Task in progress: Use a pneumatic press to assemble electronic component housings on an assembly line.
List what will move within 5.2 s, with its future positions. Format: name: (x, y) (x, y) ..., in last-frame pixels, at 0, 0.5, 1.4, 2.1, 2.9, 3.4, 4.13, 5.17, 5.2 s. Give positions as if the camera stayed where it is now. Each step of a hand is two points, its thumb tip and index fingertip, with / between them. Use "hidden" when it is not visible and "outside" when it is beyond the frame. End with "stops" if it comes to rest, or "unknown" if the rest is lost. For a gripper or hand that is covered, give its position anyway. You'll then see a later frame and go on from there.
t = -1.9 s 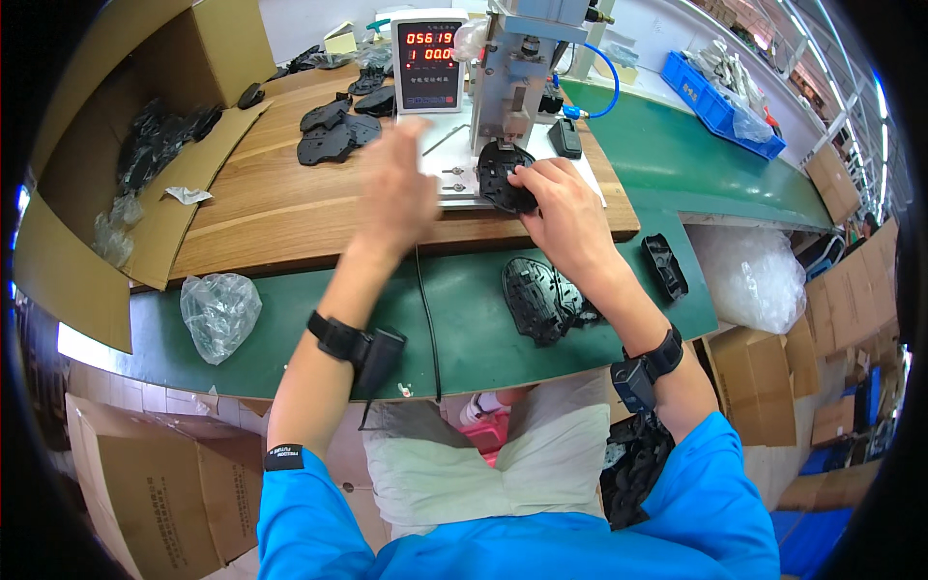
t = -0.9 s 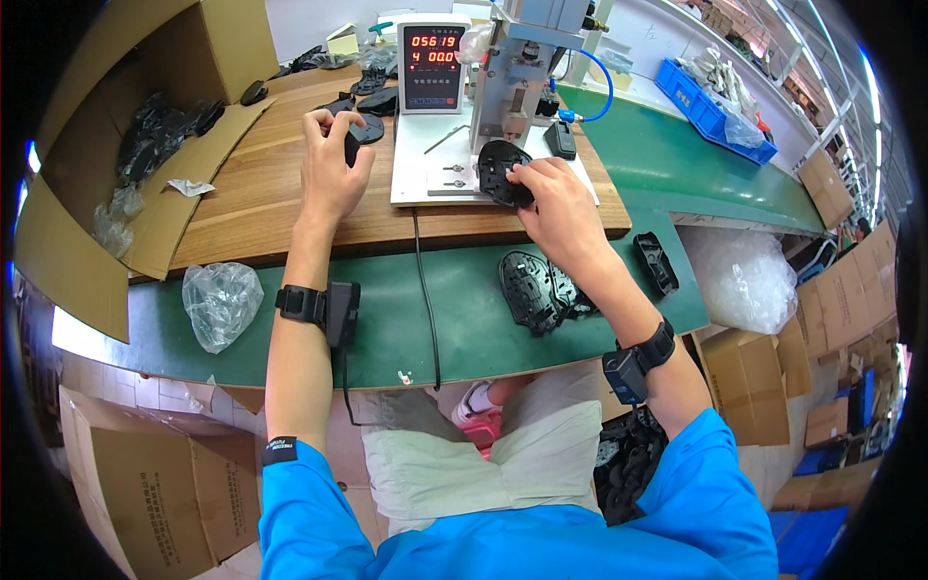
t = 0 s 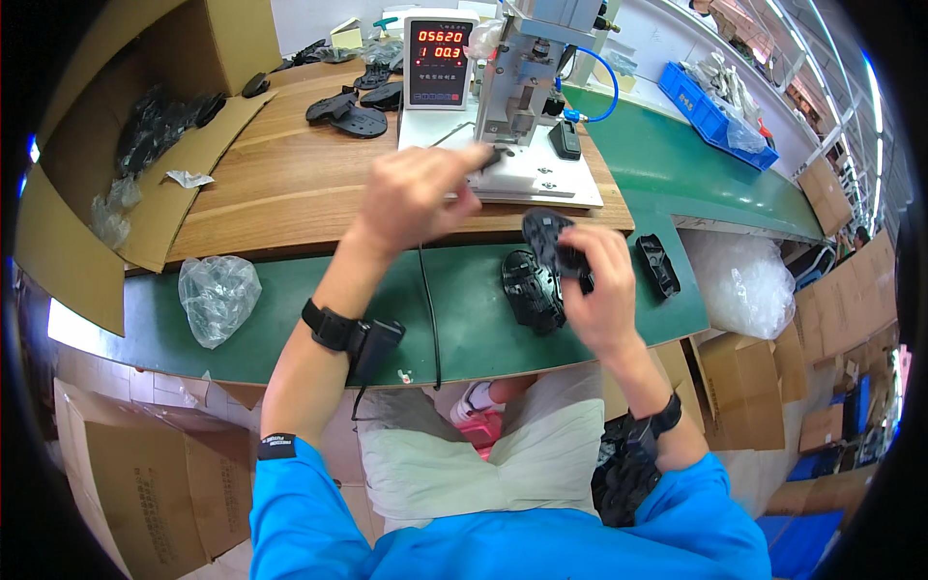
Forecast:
black plastic mouse base: (554, 246) (548, 271) (515, 279) stops
black plastic mouse base: (484, 159) (514, 162) (512, 170) (503, 215) (521, 209) (513, 202) (516, 163) (505, 172) (502, 174)
black plastic mouse base: (361, 123) (361, 123) (361, 123) (361, 123) (366, 139) (365, 167) (337, 145) (354, 144) (357, 144)
black plastic mouse base: (331, 109) (331, 109) (331, 109) (337, 114) (339, 117) (361, 132) (377, 141) stops
left hand: (459, 179)/(490, 147) (495, 198)/(526, 178) (492, 204)/(519, 158) (357, 146)/(343, 108) (372, 157)/(360, 139) (361, 151)/(340, 125) (305, 130)/(295, 129) (342, 153)/(334, 130) (342, 154)/(333, 134)
right hand: (573, 271)/(569, 241) (566, 305)/(555, 266) (537, 227)/(534, 177) (517, 248)/(509, 229) (536, 244)/(522, 214) (533, 236)/(519, 203) (533, 196)/(518, 169) (525, 200)/(508, 181) (522, 207)/(504, 183)

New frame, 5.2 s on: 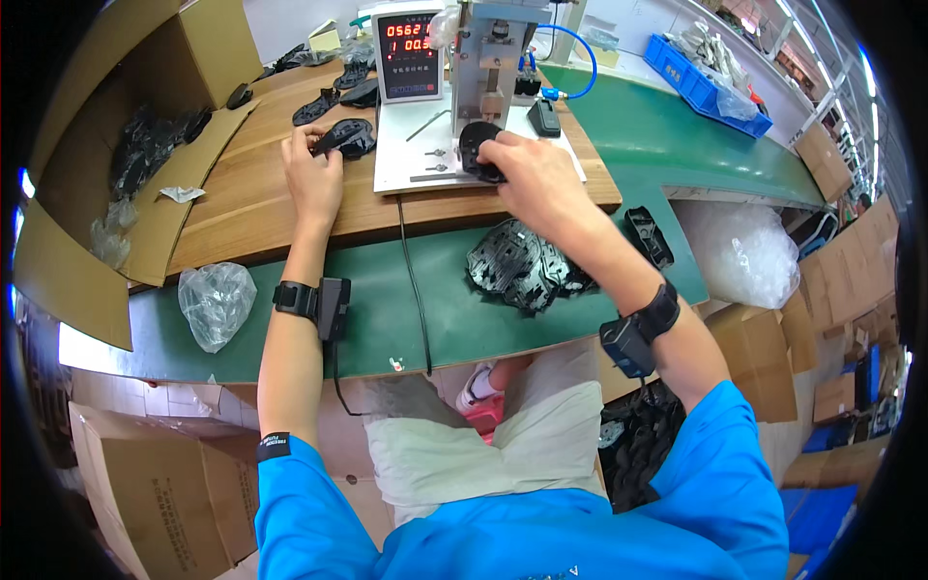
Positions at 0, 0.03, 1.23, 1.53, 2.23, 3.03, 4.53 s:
black plastic mouse base: (483, 151) (480, 153) (486, 147) (488, 148) (490, 147) (449, 189) (560, 215)
left hand: (326, 148)/(317, 127) (326, 149)/(316, 130) (350, 142)/(353, 115) (352, 144)/(355, 119) (353, 157)/(345, 127) (422, 142)/(423, 135) (347, 150)/(339, 137)
right hand: (509, 177)/(489, 159) (506, 184)/(486, 162) (509, 173)/(494, 164) (509, 175)/(494, 166) (510, 182)/(490, 161) (482, 218)/(458, 200) (574, 247)/(561, 210)

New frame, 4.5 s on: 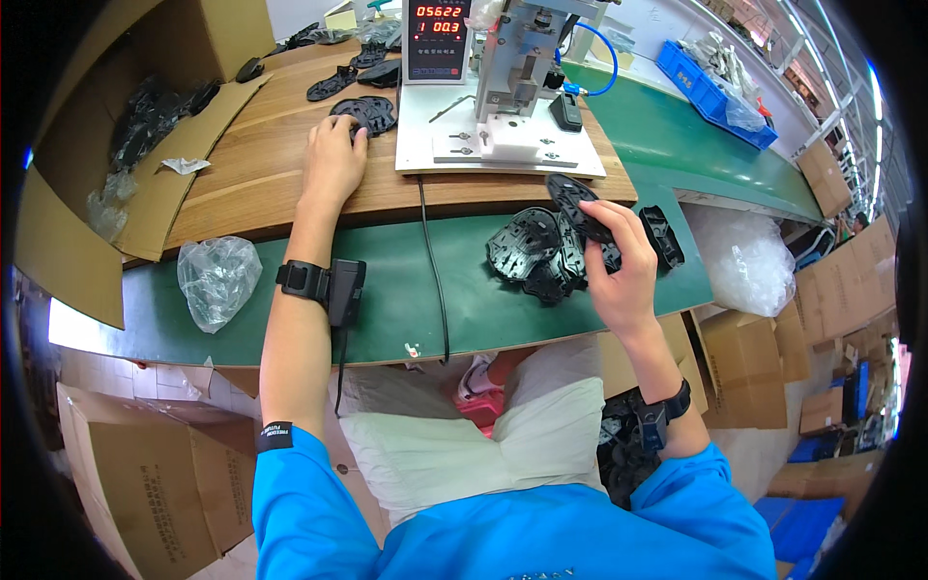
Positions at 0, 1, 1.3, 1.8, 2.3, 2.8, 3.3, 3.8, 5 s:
black plastic mouse base: (580, 212) (549, 241) stops
black plastic mouse base: (352, 116) (474, 107) (486, 131) (520, 135) (510, 137) stops
black plastic mouse base: (377, 115) (377, 115) (366, 114) (366, 119) (365, 120) (364, 124) (364, 127) (364, 130) (392, 121)
left hand: (360, 133)/(352, 121) (450, 137)/(439, 121) (373, 127)/(365, 97) (380, 145)/(370, 118) (380, 146)/(371, 119) (377, 147)/(368, 117) (378, 146)/(371, 123) (381, 145)/(371, 127) (399, 139)/(400, 119)
right hand: (593, 244)/(584, 206) (449, 175)/(447, 112) (516, 167)/(510, 140) (535, 166)/(524, 152) stops

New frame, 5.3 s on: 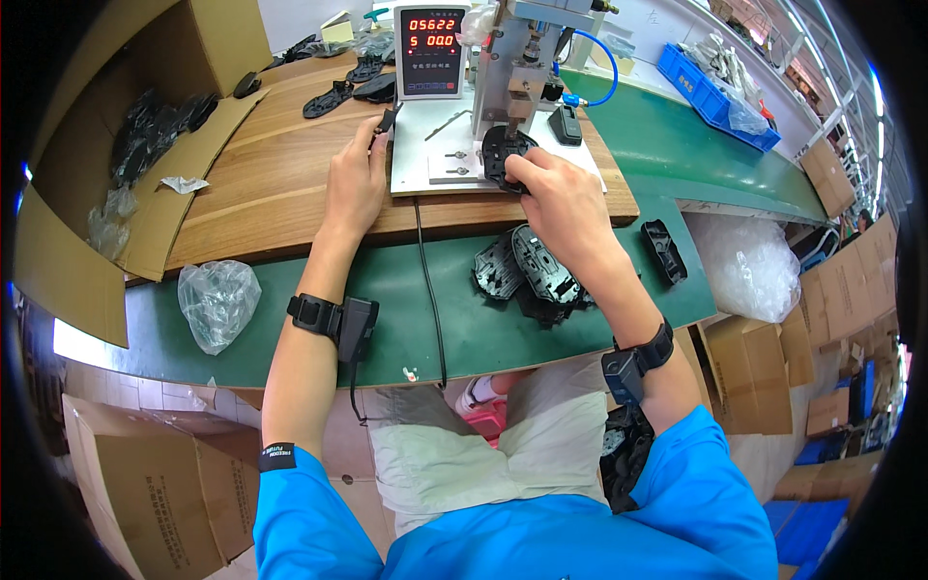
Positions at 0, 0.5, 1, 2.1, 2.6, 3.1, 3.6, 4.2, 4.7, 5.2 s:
black plastic mouse base: (508, 158) (522, 160) (557, 252) (549, 260) (551, 260) (553, 256) (552, 258) (557, 260) stops
black plastic mouse base: (386, 125) (465, 138) (506, 154) (512, 155) stops
left hand: (386, 140)/(384, 122) (437, 169)/(459, 137) (494, 192)/(523, 170) (502, 185)/(531, 163) (498, 193)/(512, 159) (498, 191)/(513, 157) (495, 197)/(513, 159) (501, 195)/(514, 151) (506, 193)/(516, 151) (514, 196)/(514, 158)
right hand: (533, 185)/(518, 175) (548, 189)/(539, 171) (574, 281)/(574, 264) (552, 299)/(551, 264) (553, 300)/(553, 262) (554, 299)/(554, 260) (560, 291)/(560, 258) (595, 263)/(601, 243) (575, 281)/(577, 257) (566, 287)/(571, 280)

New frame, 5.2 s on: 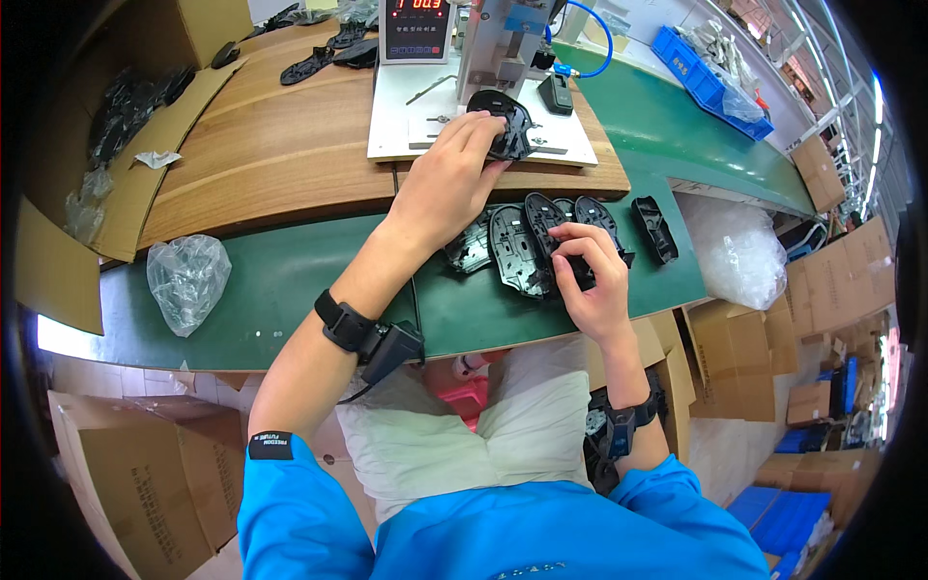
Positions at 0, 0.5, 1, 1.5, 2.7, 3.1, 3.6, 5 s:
black plastic mouse base: (551, 232) (582, 193) (615, 146) (596, 133) (572, 87) (565, 73) stops
right hand: (553, 261)/(560, 253) (604, 172)/(610, 174) (636, 107)/(641, 114) (625, 99)/(633, 111) (576, 35)/(571, 32) (541, 86)/(572, 43) (546, 86)/(573, 44) (547, 86)/(578, 50)

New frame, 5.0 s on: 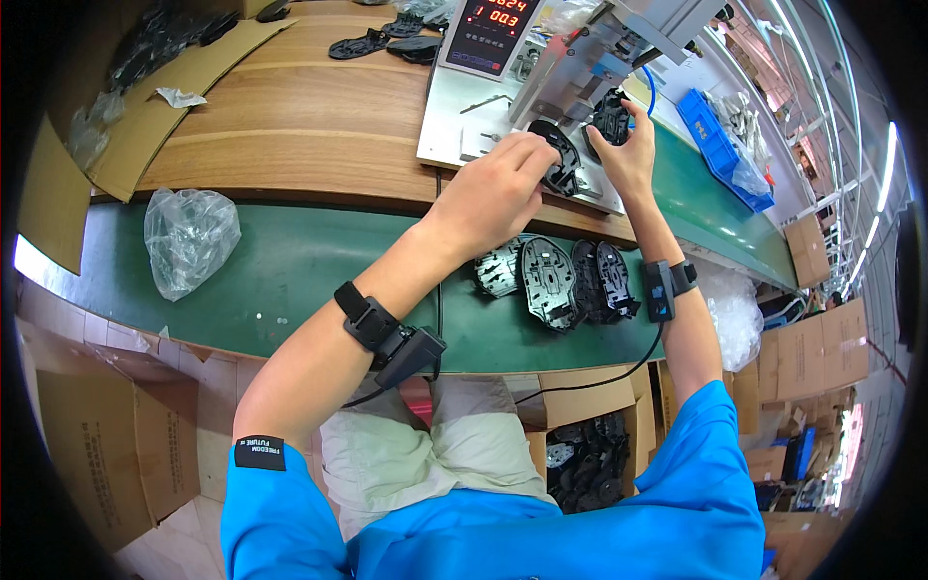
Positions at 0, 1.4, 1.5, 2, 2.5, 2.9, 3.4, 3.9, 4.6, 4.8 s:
black plastic mouse base: (612, 117) hidden hidden (598, 273) stops
black plastic mouse base: (554, 157) (553, 203) (552, 194) (615, 126) (610, 126) (607, 127) (605, 131) (609, 111) (588, 138) (590, 134)
left hand: (532, 190)/(555, 160) (561, 186)/(557, 144) (558, 184)/(552, 142) (546, 196)/(559, 129) (543, 200)/(559, 133) (541, 200)/(559, 138) (545, 198)/(562, 141) (537, 199)/(551, 153) (526, 191)/(539, 157) (528, 191)/(540, 163)
right hand: (588, 128)/(623, 102) (540, 248)/(590, 162) (531, 241)/(577, 147) (601, 124)/(657, 110) (584, 132)/(641, 107) (583, 132)/(645, 106) (583, 137)/(644, 106) (579, 112)/(630, 97) (574, 131)/(630, 102) (587, 139)/(608, 122)

